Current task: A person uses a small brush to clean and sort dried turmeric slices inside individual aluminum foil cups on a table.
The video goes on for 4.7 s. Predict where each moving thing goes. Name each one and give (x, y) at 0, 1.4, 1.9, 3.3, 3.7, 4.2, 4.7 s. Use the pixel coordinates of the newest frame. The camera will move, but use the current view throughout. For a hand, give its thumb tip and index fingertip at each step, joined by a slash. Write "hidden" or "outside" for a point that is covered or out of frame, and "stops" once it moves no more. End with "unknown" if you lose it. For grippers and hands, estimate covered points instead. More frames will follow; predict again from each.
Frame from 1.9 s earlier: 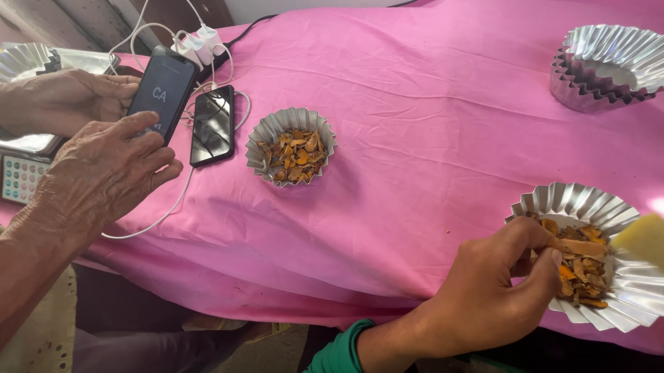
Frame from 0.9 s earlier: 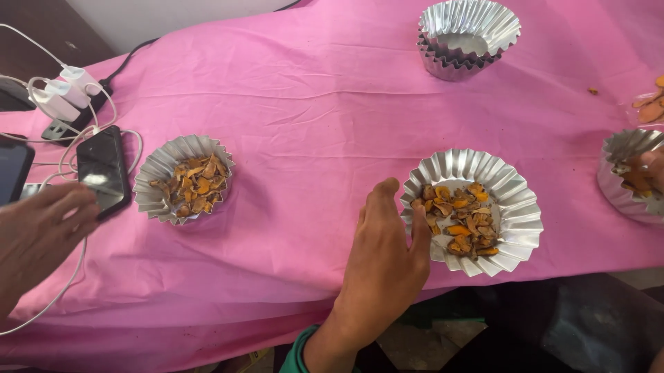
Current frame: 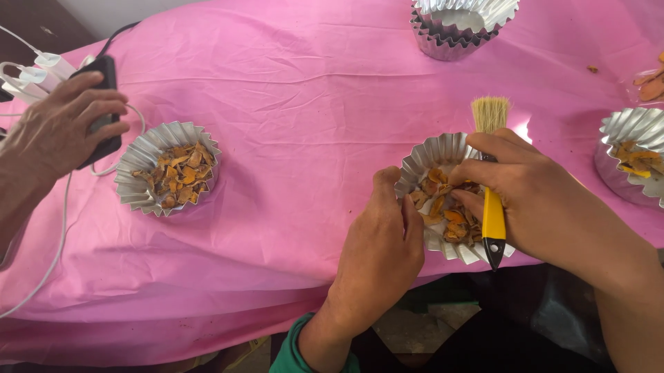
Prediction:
yellow-handled brush: (492, 184) (560, 228) (553, 228) (600, 189) (529, 224) (515, 214) (505, 207)
tan turmeric slice: hidden (435, 191) (426, 185) (454, 189) (474, 208) outside (659, 149)
left hand: (409, 204)/(405, 177) (419, 201)/(417, 215) (411, 199)/(411, 213) (431, 208)/(431, 221) (446, 216)/(442, 235) (413, 199)/(392, 175) (409, 205)/(406, 187)
right hand: (456, 199)/(445, 184) (520, 217)/(512, 181) (493, 207)/(495, 208) (575, 174)/(553, 160) (490, 223)/(462, 197) outside (497, 247)/(461, 206)

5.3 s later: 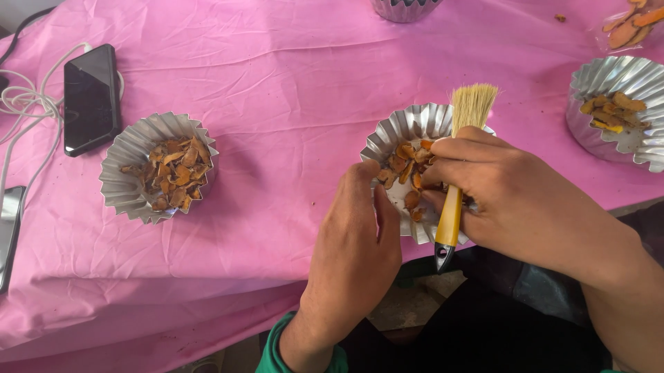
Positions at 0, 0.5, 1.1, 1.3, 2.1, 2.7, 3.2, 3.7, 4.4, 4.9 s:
yellow-handled brush: (456, 180) (485, 182) (532, 218) (562, 180) (515, 198) (555, 250) (592, 161) (537, 153) (486, 145) (483, 162)
bright orange turmeric slice: hidden (423, 191) (408, 185) (402, 182) (422, 204) (409, 200) (413, 185) (488, 167) (637, 130) (637, 130)
left hand: (383, 193)/(384, 175) (408, 207)/(413, 195) (398, 203)/(399, 217) (396, 203)/(392, 222) (424, 220)/(432, 216) (409, 213)/(410, 226) (402, 209)/(398, 217) (396, 200)/(389, 185) (395, 193)/(386, 171) (424, 203)/(420, 206)
right hand: (425, 207)/(422, 196) (436, 184)/(435, 184) (521, 216)/(497, 186) (541, 186)/(513, 162) (451, 198)/(446, 186) (534, 251)/(498, 222) (543, 127)/(513, 120) (634, 41)/(617, 53) (447, 179)/(444, 157) (439, 187)/(434, 168)

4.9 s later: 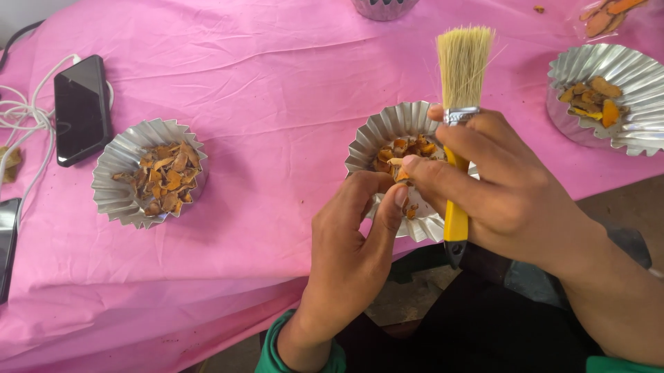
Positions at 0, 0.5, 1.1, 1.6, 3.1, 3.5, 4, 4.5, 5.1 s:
yellow-handled brush: (459, 150) (506, 208) (518, 190) (469, 212) outside (439, 186) (477, 188) (538, 223) (542, 174)
brown-orange turmeric slice: (400, 169) (392, 182) (378, 181) (405, 209) hidden hidden hidden hidden hidden
left hand: (401, 193)/(400, 196) (381, 189)/(385, 204) (365, 190)/(366, 208) (389, 216)/(384, 243) (365, 186)/(358, 164) (358, 194)/(356, 164) (387, 197)/(391, 205) (395, 202)/(387, 218) (395, 211)/(388, 222)
right hand: (418, 177)/(412, 159) (524, 210)/(476, 152) (498, 178)/(456, 169) (421, 213)/(409, 201) (632, 89)/(613, 77) (411, 209)/(395, 188) (426, 179)/(421, 172) (581, 247)/(536, 183) (529, 147)/(494, 137)

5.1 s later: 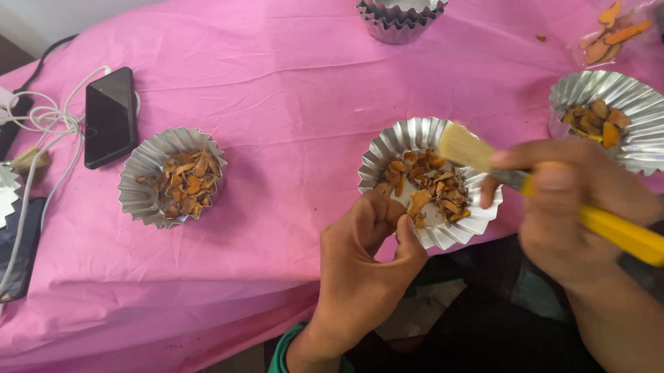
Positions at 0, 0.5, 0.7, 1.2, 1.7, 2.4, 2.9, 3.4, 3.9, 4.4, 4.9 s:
yellow-handled brush: (550, 194) (487, 218) (492, 227) (510, 241) (509, 219) outside (452, 163) (483, 167) (531, 195) (536, 223) (518, 180)
golden turmeric slice: (418, 202) (419, 213) (430, 221) (428, 212) (427, 203) hidden hidden hidden hidden hidden hidden
thin tan turmeric slice: hidden hidden hidden hidden hidden hidden hidden (414, 185) (395, 184) (398, 183) (390, 180)
left hand: (410, 225)/(404, 234) (413, 231)/(402, 242) (418, 230)/(417, 241) (425, 226)/(416, 240) (420, 216)/(415, 235) (376, 188)/(355, 169) (375, 192)/(370, 172) (396, 194)/(391, 191) (388, 202)/(386, 213) (390, 201)/(387, 215) (383, 197)/(380, 215)
right hand: (538, 169)/(505, 158) (439, 230)/(433, 191) (446, 223)/(436, 200) (496, 237)/(476, 216) (462, 204)/(443, 169) (634, 86)/(641, 51) (413, 178)/(404, 151) (419, 173)/(422, 160) (509, 168)/(500, 118) (538, 231)/(542, 215) (483, 157)/(498, 192)

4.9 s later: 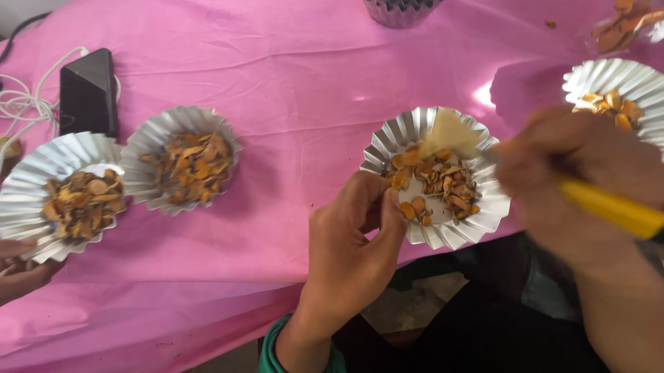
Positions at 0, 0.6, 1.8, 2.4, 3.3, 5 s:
yellow-handled brush: (550, 181) (528, 219) (600, 163) outside (492, 154) (566, 229)
thin tan turmeric slice: (402, 178) (449, 228) (437, 200) (629, 77) hidden hidden
left hand: (393, 197)/(390, 217) (437, 232)/(427, 256) (424, 217)/(426, 237) (393, 199)/(381, 175) (393, 198)/(390, 189) (406, 227)/(396, 252)
right hand: (511, 154)/(524, 192) (477, 216)/(463, 213) (560, 119)/(518, 139) outside/(642, 68) (494, 182)/(458, 159) (540, 208)/(515, 190)

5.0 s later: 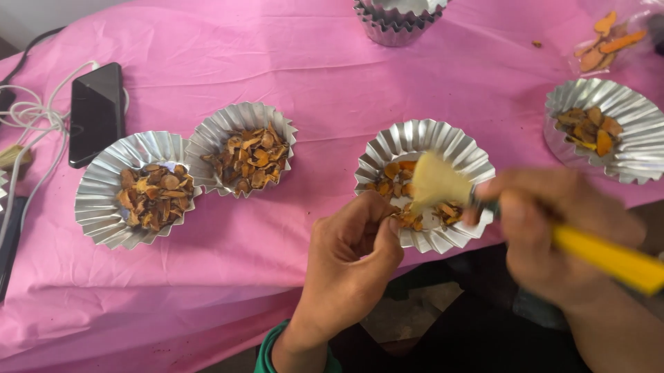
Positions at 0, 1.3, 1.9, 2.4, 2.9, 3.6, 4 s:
yellow-handled brush: (539, 225) (489, 285) (494, 217) outside (534, 154) (486, 156) (492, 191)
small brown turmeric slice: (403, 217) (392, 193) (424, 205) hidden hidden hidden hidden
oval orange turmeric slice: hidden hidden hidden (400, 168) (400, 168) (431, 162) (420, 195)
left hand: (395, 223)/(386, 245) (390, 208)/(391, 220) (410, 221)/(416, 212) (370, 197)/(357, 179) (383, 195)/(368, 177) (390, 199)/(388, 190) (415, 204)/(412, 209)
right hand: (516, 206)/(495, 190) (447, 277)/(448, 238) (451, 216)/(444, 191) (638, 116)/(622, 101) (483, 137)/(469, 110) (449, 181)/(439, 158) (445, 206)/(435, 194)

